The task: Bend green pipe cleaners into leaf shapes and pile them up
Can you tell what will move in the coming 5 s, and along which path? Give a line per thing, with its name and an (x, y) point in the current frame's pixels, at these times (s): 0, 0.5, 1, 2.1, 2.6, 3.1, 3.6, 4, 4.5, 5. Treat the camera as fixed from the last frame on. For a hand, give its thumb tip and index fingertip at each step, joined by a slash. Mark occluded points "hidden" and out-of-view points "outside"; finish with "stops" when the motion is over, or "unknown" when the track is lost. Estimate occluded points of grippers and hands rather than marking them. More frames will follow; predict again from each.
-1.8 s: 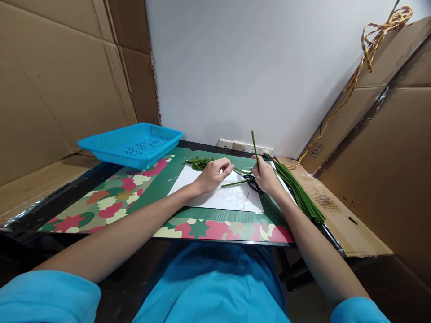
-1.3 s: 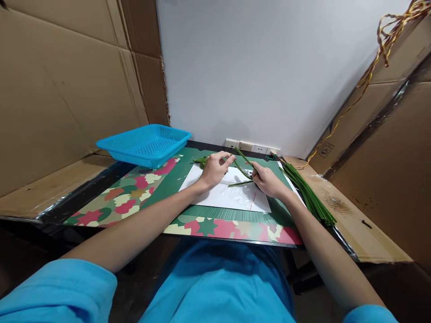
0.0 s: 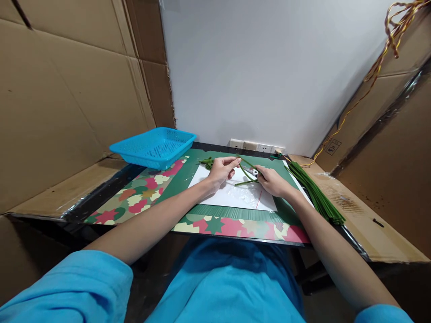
green pipe cleaner: (251, 169) (251, 169) (263, 171) (253, 168) (258, 164) (250, 168) (250, 168) (250, 169) (259, 166) (263, 164)
left hand: (244, 159)/(242, 161) (250, 166)/(249, 166) (241, 155)/(241, 159) (244, 158)/(244, 160) (241, 155)/(242, 157) (243, 157)/(244, 160) (244, 158)/(240, 166) (244, 159)/(242, 165) (251, 168)/(249, 169) (250, 166)/(247, 167)
right hand: (259, 174)/(250, 169) (257, 173)/(247, 162) (258, 167)/(257, 155) (263, 174)/(251, 164) (262, 171)/(251, 159) (261, 174)/(249, 166) (259, 175)/(249, 171) (258, 174)/(249, 171) (255, 170)/(251, 159) (260, 164)/(258, 149)

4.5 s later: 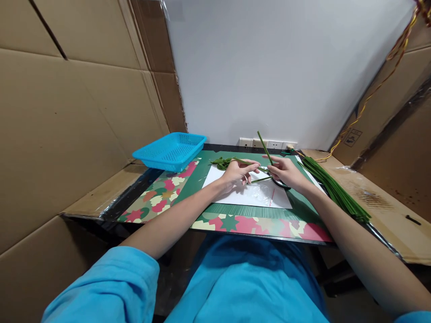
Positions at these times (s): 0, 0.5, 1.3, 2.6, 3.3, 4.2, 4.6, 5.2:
green pipe cleaner: (270, 161) (274, 159) (257, 161) (256, 165) stops
left hand: (262, 164)/(260, 165) (260, 162)/(257, 163) (247, 148)/(252, 156) (247, 150)/(251, 153) (249, 152)/(251, 156) (249, 152)/(252, 154) (251, 153)/(252, 157) (252, 153)/(252, 158)
right hand: (266, 166)/(261, 155) (271, 159)/(268, 145) (265, 167)/(257, 161) (267, 172)/(257, 168) (269, 166)/(262, 163) (269, 167)/(262, 165) (270, 168)/(264, 166) (271, 168)/(265, 168)

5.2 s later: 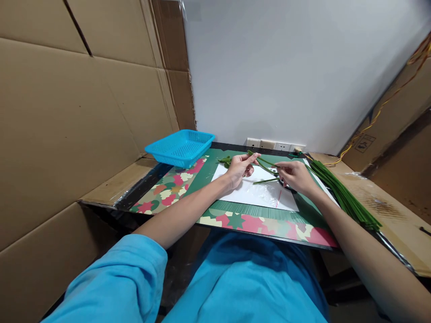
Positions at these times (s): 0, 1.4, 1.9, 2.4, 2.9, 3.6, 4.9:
right hand: (278, 169)/(272, 168) (275, 172)/(270, 175) (274, 173)/(271, 175) (275, 167)/(269, 159) (276, 167)/(265, 163) (274, 167)/(273, 158) (268, 167)/(266, 160)

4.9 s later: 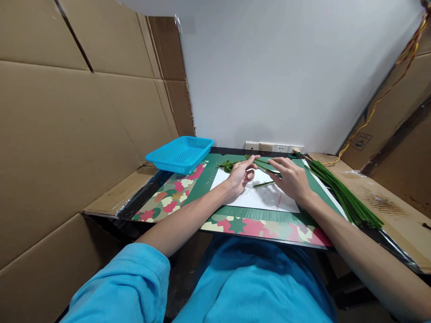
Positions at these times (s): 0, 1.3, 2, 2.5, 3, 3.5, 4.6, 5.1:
left hand: (257, 155)/(260, 156) (259, 155)/(259, 161) (260, 156)/(258, 163) (260, 156)/(259, 162) (258, 153)/(258, 161) (257, 156)/(257, 161) (252, 152)/(252, 159) (251, 152)/(252, 157)
right hand: (268, 170)/(265, 162) (266, 172)/(263, 165) (267, 174)/(262, 171) (269, 172)/(263, 168) (269, 170)/(267, 168) (270, 170)/(267, 170) (268, 172)/(267, 175) (268, 173)/(268, 177)

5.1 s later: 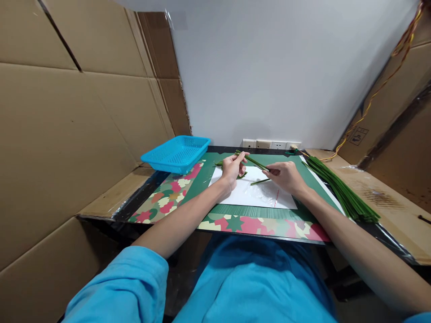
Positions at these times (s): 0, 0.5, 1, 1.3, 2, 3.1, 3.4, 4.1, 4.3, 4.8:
left hand: (247, 150)/(249, 155) (247, 149)/(249, 153) (248, 149)/(250, 153) (261, 159)/(261, 164) (261, 158)/(259, 168) (264, 163)/(262, 167) stops

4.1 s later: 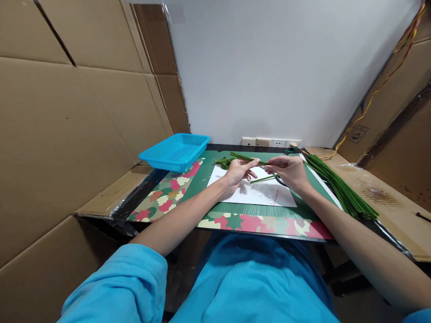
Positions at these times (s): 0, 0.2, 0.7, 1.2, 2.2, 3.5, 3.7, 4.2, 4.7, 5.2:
green pipe cleaner: (249, 159) (249, 158) (249, 159) (247, 157) (248, 156) (260, 159) (258, 159) (254, 155) (262, 163) (264, 163)
right hand: (264, 166)/(267, 166) (264, 166)/(267, 166) (265, 164)/(268, 166) (268, 164)/(266, 163) (266, 166)/(264, 168) (267, 164)/(269, 169) (264, 166)/(266, 171) (262, 172)/(265, 178) (269, 164)/(262, 162) (268, 162)/(267, 163)

